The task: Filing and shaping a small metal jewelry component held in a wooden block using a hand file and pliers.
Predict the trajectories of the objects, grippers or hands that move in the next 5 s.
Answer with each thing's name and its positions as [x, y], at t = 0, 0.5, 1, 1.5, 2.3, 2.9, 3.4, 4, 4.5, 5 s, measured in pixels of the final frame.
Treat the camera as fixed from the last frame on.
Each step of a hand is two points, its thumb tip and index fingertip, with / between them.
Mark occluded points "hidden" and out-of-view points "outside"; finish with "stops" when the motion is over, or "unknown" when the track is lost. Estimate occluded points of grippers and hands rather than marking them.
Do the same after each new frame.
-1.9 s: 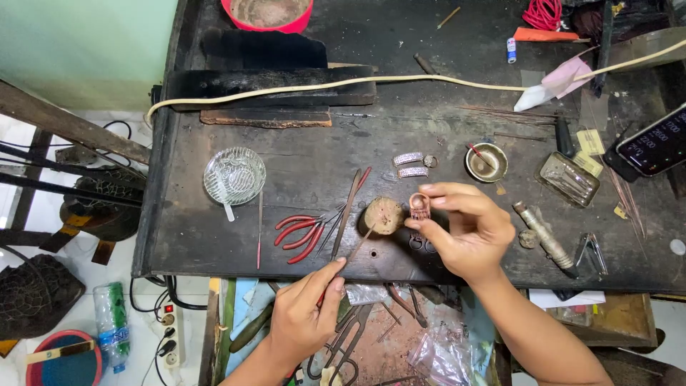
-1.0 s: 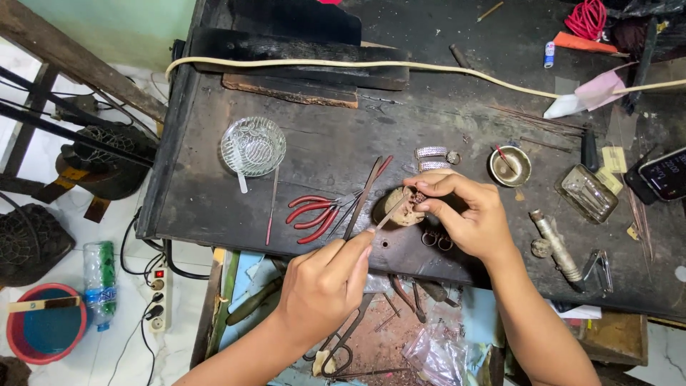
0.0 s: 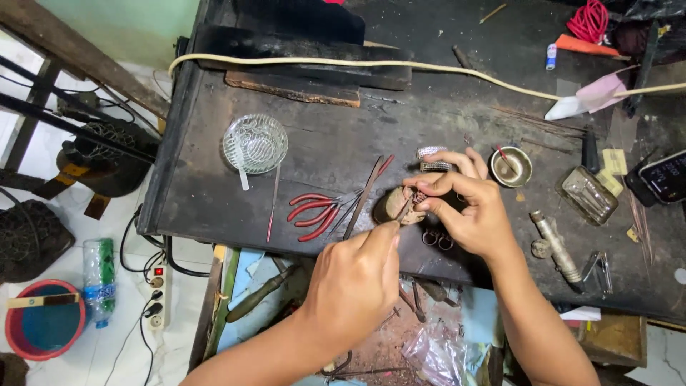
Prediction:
thin metal needle file: [403, 210] [407, 204] [407, 204] [405, 215] [398, 212] [397, 205] [401, 195] [397, 201] [396, 208] [384, 223]
left hand: [392, 242]/[396, 233] [401, 226]/[404, 207] [398, 229]/[402, 205] [397, 248]/[400, 244] [381, 238]/[391, 233] [375, 226]/[389, 223] [380, 212]/[392, 210] [378, 218]/[391, 212] [365, 241]/[379, 222] [361, 262]/[364, 247]
right hand: [417, 200]/[433, 203] [418, 198]/[432, 202] [418, 199]/[430, 203] [418, 201]/[428, 202] [417, 201]/[423, 194] [416, 201]/[423, 191] [417, 201]/[421, 190] [418, 201]/[420, 189] [419, 201]/[417, 188] [410, 188]/[409, 186]

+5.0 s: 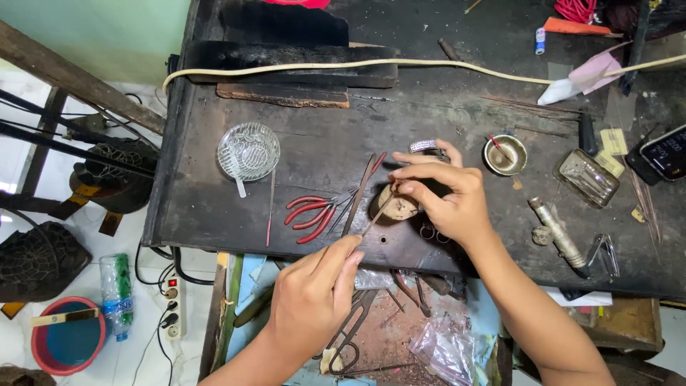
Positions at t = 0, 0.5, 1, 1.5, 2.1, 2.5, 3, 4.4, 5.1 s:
thin metal needle file: [374, 220] [379, 216] [375, 217] [372, 214] [382, 217] [386, 203] [390, 200] [393, 207] [384, 209]
left hand: [354, 259]/[356, 244] [352, 255]/[364, 232] [353, 250]/[359, 233] [342, 251]/[352, 228] [360, 242]/[376, 234] [364, 227]/[378, 220] [365, 221]/[386, 202] [374, 243]/[386, 230] [357, 242]/[367, 226]
right hand: [399, 184]/[398, 181] [407, 186]/[396, 167] [410, 190]/[395, 173] [409, 185]/[425, 186] [401, 190]/[413, 186] [400, 190]/[411, 185] [405, 185]/[427, 188] [404, 189]/[414, 184] [404, 189]/[421, 189]

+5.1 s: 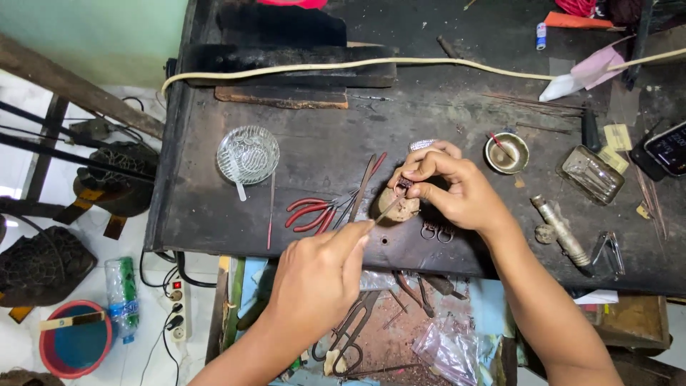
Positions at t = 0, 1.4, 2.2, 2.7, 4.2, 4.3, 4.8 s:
thin metal needle file: [386, 210] [388, 207] [385, 210] [393, 195] [386, 206] [386, 202] [391, 192]
left hand: [359, 244]/[369, 228] [357, 243]/[372, 217] [356, 241]/[375, 233] [363, 220]/[383, 205] [357, 236]/[373, 229] [357, 230]/[373, 222] [369, 213]/[386, 208]
right hand: [406, 189]/[424, 189] [408, 191]/[400, 175] [406, 192]/[398, 175] [409, 188]/[396, 176] stops

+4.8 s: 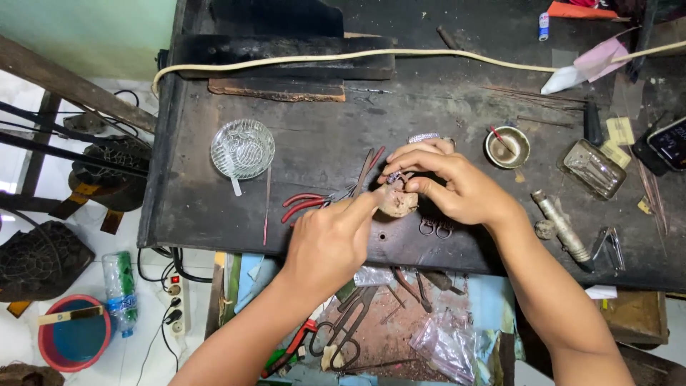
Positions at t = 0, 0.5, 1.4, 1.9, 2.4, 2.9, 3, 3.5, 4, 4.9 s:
thin metal needle file: [388, 190] [380, 206] [387, 194] [380, 197] [386, 191] [376, 198] [383, 185] stops
left hand: [366, 211]/[384, 206] [352, 233]/[363, 221] [365, 221]/[376, 215] [350, 223]/[364, 216] [359, 221]/[379, 191] [346, 223]/[359, 217] [357, 205]/[373, 198] [355, 217]/[371, 211] [360, 203]/[377, 194] [359, 210]/[375, 204]

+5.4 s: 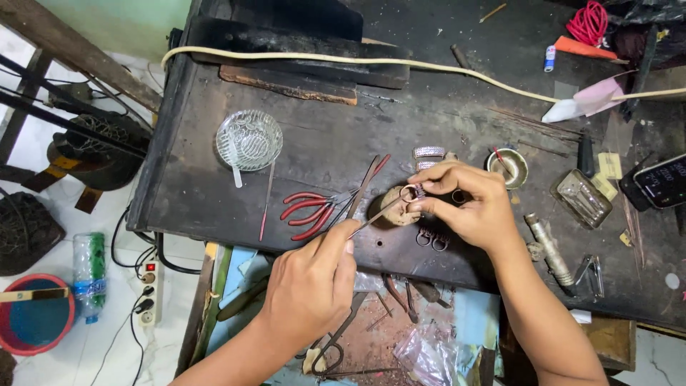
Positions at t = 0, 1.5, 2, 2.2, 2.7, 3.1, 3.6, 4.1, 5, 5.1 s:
thin metal needle file: [375, 217] [387, 215] [384, 215] [388, 210] [393, 218] [396, 213] [395, 210] [391, 207] [381, 215] [391, 204]
left hand: [345, 251]/[355, 224] [361, 255]/[371, 230] [360, 256]/[370, 230] [364, 248]/[376, 225] [381, 255]/[387, 243] [383, 244]/[390, 230] [376, 236]/[392, 230] [367, 234]/[382, 224] [347, 239]/[367, 236] [359, 228]/[376, 219]
right hand: [412, 205]/[438, 202] [413, 207]/[421, 200] [412, 205]/[421, 198] [411, 207]/[424, 205] [413, 206]/[429, 208] [413, 203]/[432, 207] [407, 205]/[422, 201] stops

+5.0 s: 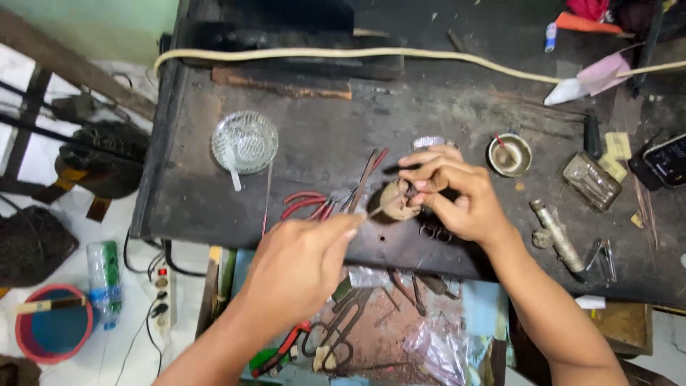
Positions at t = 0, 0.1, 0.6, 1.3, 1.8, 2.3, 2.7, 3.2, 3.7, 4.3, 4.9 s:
thin metal needle file: [378, 209] [388, 197] [395, 190] [396, 187] [389, 203] [386, 199] [392, 194] [392, 204] [392, 201] [392, 207] [384, 206]
left hand: [345, 235]/[365, 231] [357, 224]/[374, 213] [361, 211]/[383, 206] [372, 206]/[388, 202] [362, 230]/[376, 225] [359, 223]/[374, 221] [363, 221]/[380, 213] [361, 245]/[376, 233] [370, 228]/[382, 219] [373, 247]/[378, 225] [355, 240]/[366, 234]
right hand: [405, 198]/[417, 196] [404, 196]/[416, 194] [406, 196]/[419, 193] [406, 196]/[416, 190] [410, 191]/[416, 186] [411, 189]/[414, 181] [415, 189]/[417, 183] [408, 190]/[411, 178] [409, 190]/[409, 177] [413, 187]/[413, 179] [409, 187]/[406, 176]

